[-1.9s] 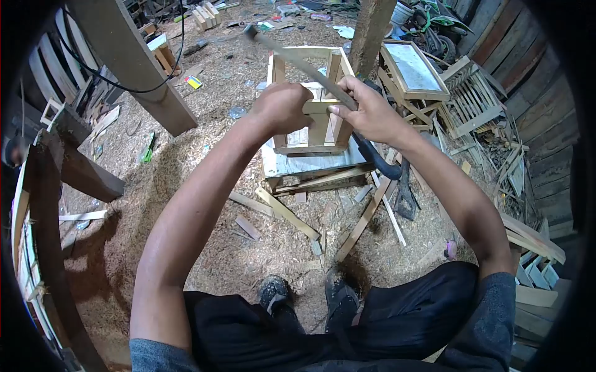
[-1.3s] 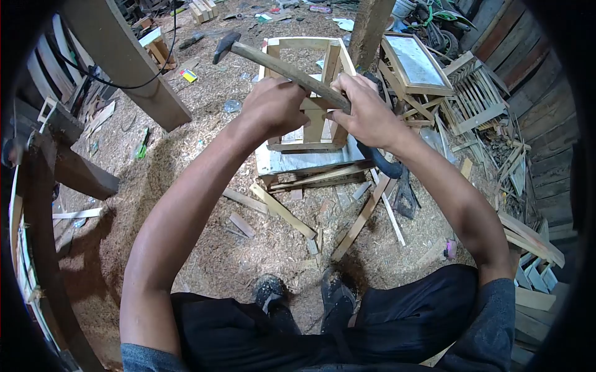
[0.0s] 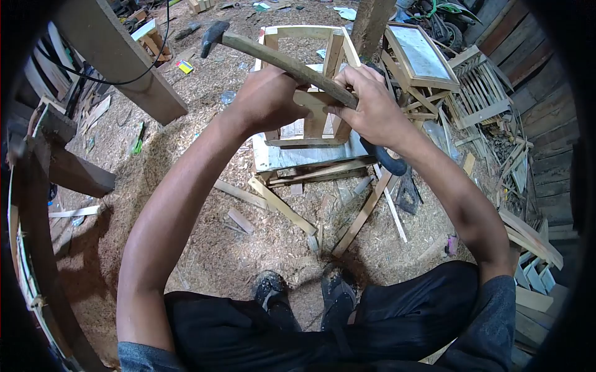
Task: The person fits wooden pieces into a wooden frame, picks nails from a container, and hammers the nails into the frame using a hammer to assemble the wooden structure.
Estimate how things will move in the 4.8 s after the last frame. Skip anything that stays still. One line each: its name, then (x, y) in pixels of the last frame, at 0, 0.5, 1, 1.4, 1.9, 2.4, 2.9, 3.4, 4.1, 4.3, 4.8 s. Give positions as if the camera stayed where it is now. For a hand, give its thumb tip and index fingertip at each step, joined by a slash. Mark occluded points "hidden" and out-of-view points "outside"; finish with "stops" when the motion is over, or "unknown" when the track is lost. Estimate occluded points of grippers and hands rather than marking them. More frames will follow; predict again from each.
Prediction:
hammer with wooden handle: (279, 61) (278, 72) (292, 52) (338, 30) outside outside outside outside (363, 11) (365, 45) (365, 84)
small slatted wooden box frame: (307, 90) (308, 97) (310, 89) (309, 88) (307, 71) (305, 58) (304, 48) (305, 52) (306, 75) (305, 70) (301, 64)
left hand: (306, 113)/(306, 88) (306, 115)/(313, 95) (300, 110)/(305, 89) (301, 105)/(299, 89) (310, 46)/(298, 49) outside (271, 3)/(281, 1) (308, 4)/(304, 7) (304, 90)/(298, 78) (309, 90)/(297, 74) (311, 95)/(298, 92)
right hand: (333, 108)/(339, 90) (333, 107)/(339, 91) (332, 101)/(340, 88) (348, 79)/(347, 70) (340, 34)/(344, 26) (330, 9)/(339, 6) (328, 0)/(339, 0) (333, 5)/(342, 3) (366, 71)/(365, 62) (401, 109)/(401, 104) (415, 161)/(405, 104)

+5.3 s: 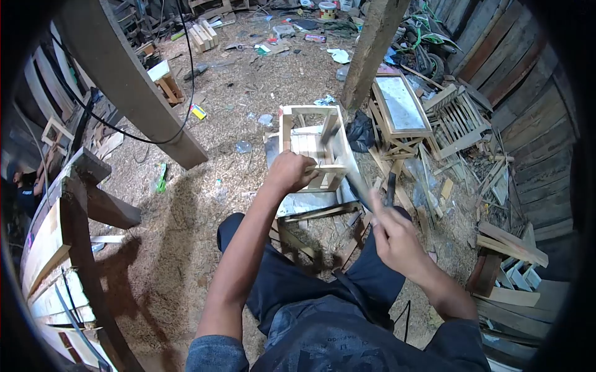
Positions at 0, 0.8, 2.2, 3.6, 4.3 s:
hammer with wooden handle: (354, 177) (374, 153) (354, 186) (351, 188) (371, 161)
right hand: (381, 217)/(383, 181) (389, 213)/(394, 177) (383, 222)/(380, 192) (381, 229)/(374, 199) (392, 214)/(395, 181)

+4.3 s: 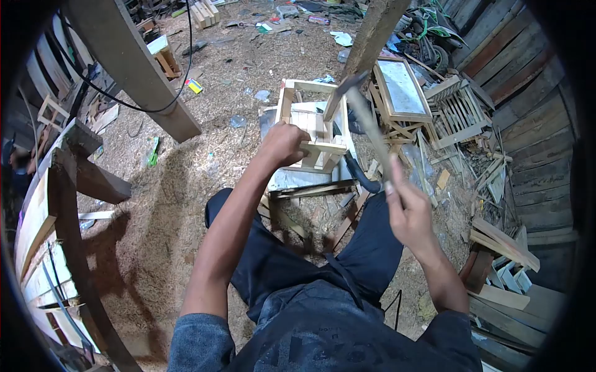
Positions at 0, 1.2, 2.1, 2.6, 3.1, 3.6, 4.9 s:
hammer with wooden handle: (370, 130) (349, 161) (357, 157) (356, 160) (360, 160) (340, 112) (335, 81)
small slatted wooden box frame: (311, 126) (312, 126) (312, 126) (311, 127) (312, 128) (311, 128) (306, 114)
left hand: (305, 156)/(304, 144) (305, 155)/(307, 143) (305, 155)/(307, 142) (303, 154)/(307, 143) (308, 156)/(309, 144) (310, 154)/(307, 141) (312, 119)/(311, 106)
right hand: (390, 189)/(394, 153) (382, 197)/(382, 166) (378, 206)/(374, 173) (380, 202)/(378, 170) (380, 203)/(381, 176) (345, 150)/(356, 135) (338, 110)/(348, 96)

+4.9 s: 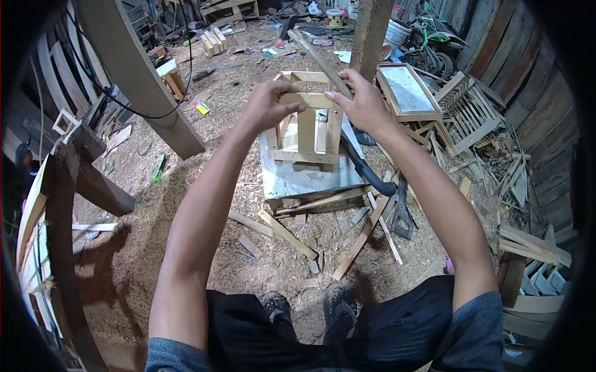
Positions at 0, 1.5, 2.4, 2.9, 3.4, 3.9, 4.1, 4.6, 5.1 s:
hammer with wooden handle: (319, 60) (404, 203) (405, 171) stops
small slatted wooden box frame: (305, 119) (295, 125) (313, 134) (311, 133) (308, 138) (305, 134) (313, 144) (307, 128) (306, 132)
left hand: (303, 109)/(301, 97) (377, 224)/(374, 220) (298, 138)/(299, 128) (306, 139)/(303, 137) (311, 148)/(309, 142) (311, 124)/(307, 122) (314, 89)/(311, 94) (298, 80)/(294, 81) (303, 138)/(303, 134)
right hand: (327, 91)/(337, 78) (394, 236)/(403, 226) (329, 125)/(322, 122) (321, 123)/(322, 122) (331, 130)/(326, 120) (333, 119)/(328, 108) (340, 82)/(339, 72) (341, 74)/(345, 88) (333, 115)/(340, 99)

